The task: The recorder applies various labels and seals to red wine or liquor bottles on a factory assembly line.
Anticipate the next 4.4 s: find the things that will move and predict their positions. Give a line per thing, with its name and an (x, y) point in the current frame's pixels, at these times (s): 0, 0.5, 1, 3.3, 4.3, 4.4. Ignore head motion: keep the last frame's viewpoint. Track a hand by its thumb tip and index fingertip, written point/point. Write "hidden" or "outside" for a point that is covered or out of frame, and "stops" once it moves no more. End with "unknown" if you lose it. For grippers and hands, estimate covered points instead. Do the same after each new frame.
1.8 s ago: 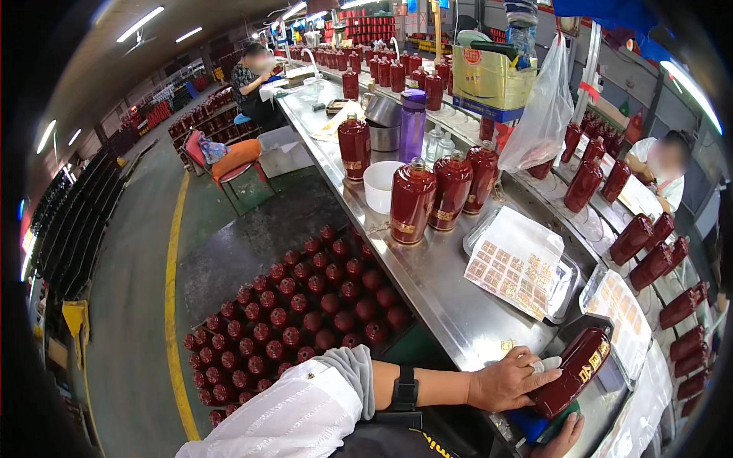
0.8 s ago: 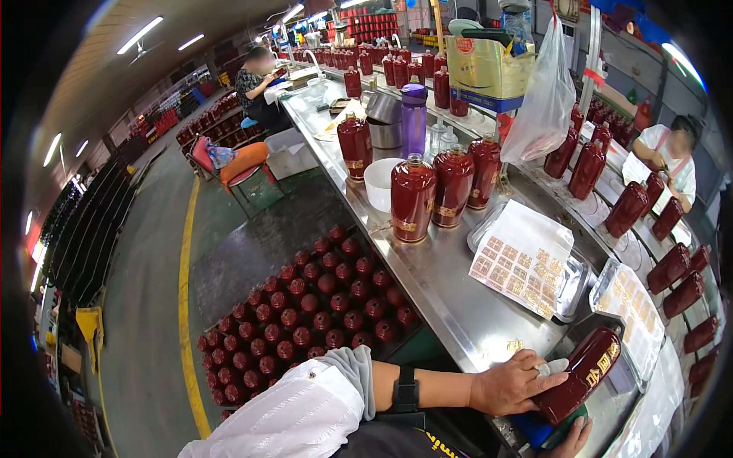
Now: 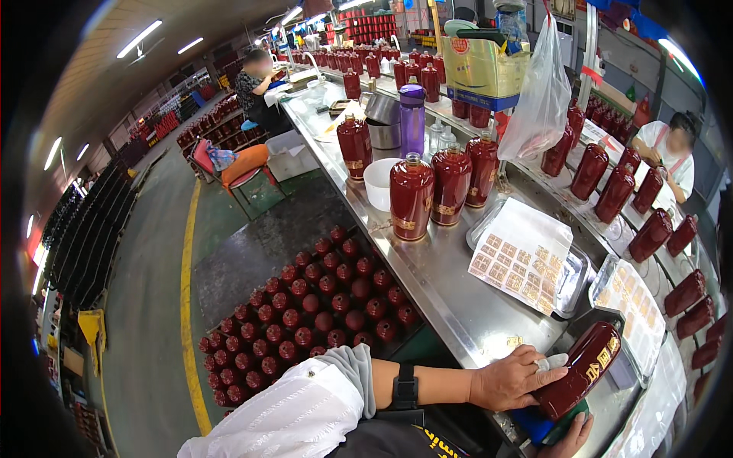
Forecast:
left hand: (536, 402)/(567, 366) (534, 400)/(565, 364) (523, 403)/(558, 372) (482, 173)/(534, 179) (480, 312)/(492, 301) (484, 318)/(495, 307)
right hand: (581, 412)/(576, 408) (580, 411)/(576, 407) (577, 420)/(583, 412) (635, 428)/(637, 406) (643, 394)/(640, 380) (645, 397)/(642, 382)

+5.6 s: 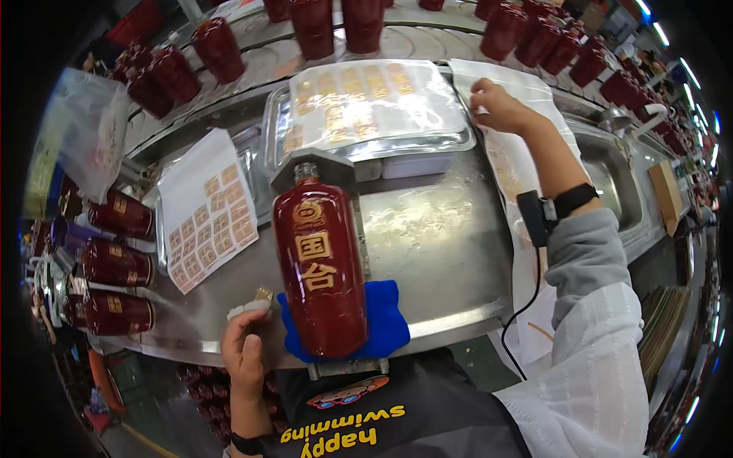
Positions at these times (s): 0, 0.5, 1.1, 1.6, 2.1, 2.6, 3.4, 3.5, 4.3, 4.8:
gold label strip with green seal: (495, 155) (537, 135) (543, 146) (572, 180) (559, 176) (541, 176) (524, 149) (525, 148) (503, 176) (492, 142)
gold patterned label strip: (513, 195) (513, 195) (513, 195) (513, 195) (513, 195) (521, 215) (519, 199) stops
left hand: (254, 335)/(259, 311) (261, 332)/(264, 311) (257, 328)/(262, 309) (502, 247)/(485, 191) (562, 171)/(552, 169) (541, 140)/(535, 139) (495, 117)/(503, 120) (497, 118)/(505, 122) (519, 141)/(502, 154) (495, 144)/(489, 141)
right hand: (479, 120)/(477, 113) (534, 72)/(541, 70) (564, 108)/(570, 106) (588, 131)/(596, 128) (614, 149)/(605, 127) (542, 194)/(545, 187) (550, 172)/(550, 171) (550, 172)/(552, 170) (549, 124)/(556, 115) (538, 88)/(551, 89)

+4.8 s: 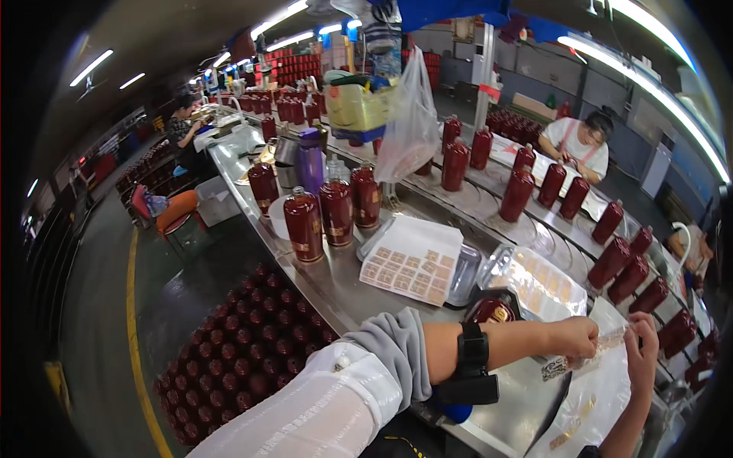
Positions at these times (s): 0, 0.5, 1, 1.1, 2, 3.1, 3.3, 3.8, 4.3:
red liquor bottle with gold characters: (493, 311) (493, 311) (493, 311) (493, 311) (493, 311) (493, 311) (493, 311) (493, 311) (462, 326)
gold label strip with green seal: (590, 353) hidden hidden hidden (535, 311) (455, 358) (458, 347) stops
left hand: (590, 355)/(588, 354) (574, 330)/(572, 332) (478, 303)/(478, 307) (456, 290)/(458, 295) (528, 312)/(538, 309) (431, 334)/(426, 336) (437, 322)/(431, 325) (437, 320)/(434, 323) (449, 336)/(450, 303)
right hand: (630, 335)/(637, 338) (633, 354)/(636, 357) (617, 354)/(621, 356) (621, 344)/(626, 346) (545, 316)/(561, 312) (494, 388)/(494, 394) (494, 378)/(494, 386) (491, 373)/(491, 381) (488, 373)/(488, 381)

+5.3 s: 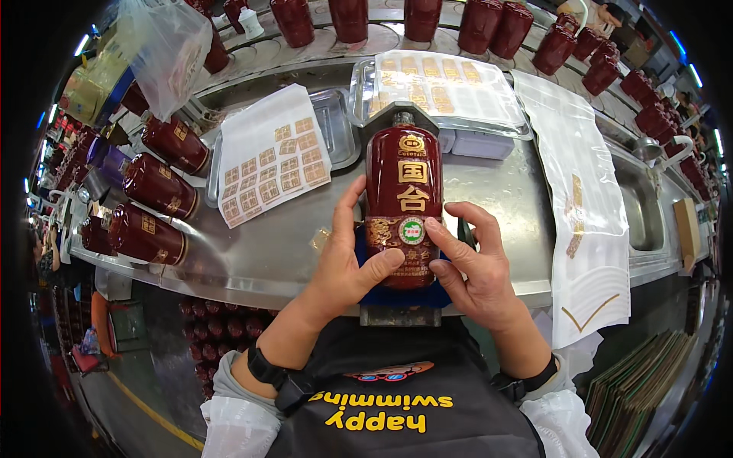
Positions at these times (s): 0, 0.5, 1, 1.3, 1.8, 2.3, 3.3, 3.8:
green squeegee: hidden hidden hidden hidden hidden hidden (417, 315) (437, 264)
left hand: (400, 254)/(364, 183) (399, 258)/(366, 178) (392, 235)/(369, 181) (396, 231)/(373, 181) (399, 226)/(368, 182) (397, 224)/(360, 177) (368, 224)/(358, 178) unknown
right hand: (433, 267)/(428, 223) (429, 270)/(429, 220) (428, 273)/(427, 224) (427, 272)/(425, 224) (426, 270)/(426, 223) (427, 265)/(430, 215) (445, 315)/(425, 301) (433, 276)/(433, 251)

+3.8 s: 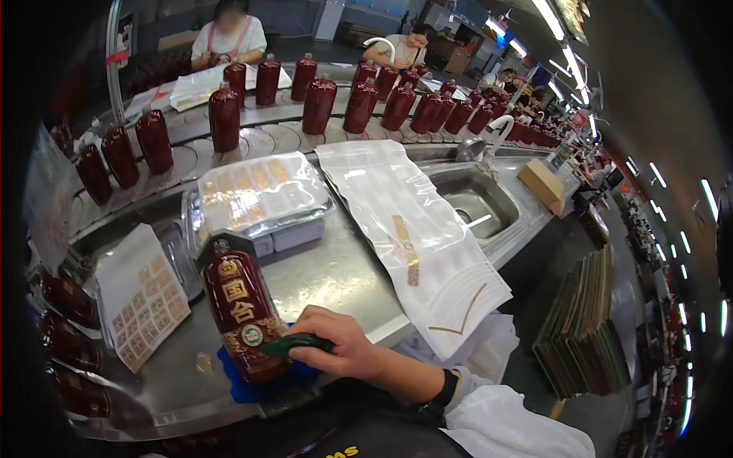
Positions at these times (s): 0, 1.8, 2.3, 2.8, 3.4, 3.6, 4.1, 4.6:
green squeegee: (293, 343) (298, 340) (295, 341) (325, 309) hidden hidden hidden hidden
right hand: (295, 354)/(285, 335) (296, 350)/(290, 332) (297, 350)/(291, 333) (323, 310)/(318, 291) (298, 363)/(279, 315) (297, 362)/(279, 315) (297, 361)/(278, 318) (298, 356)/(277, 317)

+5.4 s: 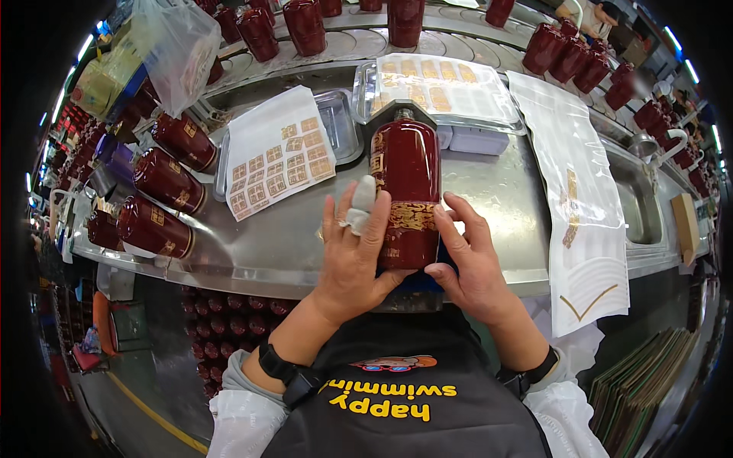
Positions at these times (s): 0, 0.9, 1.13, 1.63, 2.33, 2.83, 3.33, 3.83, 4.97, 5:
red liquor bottle with gold characters: (405, 192) (404, 192) (409, 188) (406, 192) (408, 185) (407, 188) (403, 193) (405, 191) (381, 188) (381, 191)
green squeegee: hidden (459, 226) (464, 227) (437, 257) (468, 222) (451, 228) (459, 252) (474, 200) (451, 206) (445, 210)
gold label strip with green seal: (410, 216) (399, 217) (414, 215) (401, 219) (408, 215) (413, 212) (407, 218) (410, 208) (381, 202) (382, 205)
left hand: (412, 270)/(379, 193) (406, 268)/(371, 196) (404, 263)/(423, 217) (399, 267)/(376, 201) (410, 263)/(434, 233) (416, 259)/(415, 206) (416, 259)/(406, 201) (413, 258)/(399, 201) (386, 251)/(355, 194) (386, 253)/(356, 196)
right hand: (425, 268)/(434, 211) (468, 212)/(461, 205) (475, 213)/(468, 206) (439, 271)/(435, 246) (459, 228)/(466, 210) (455, 246)/(454, 226) (457, 256)/(454, 239) (478, 191)/(478, 187) (457, 187)/(456, 187) (450, 190)/(448, 190)

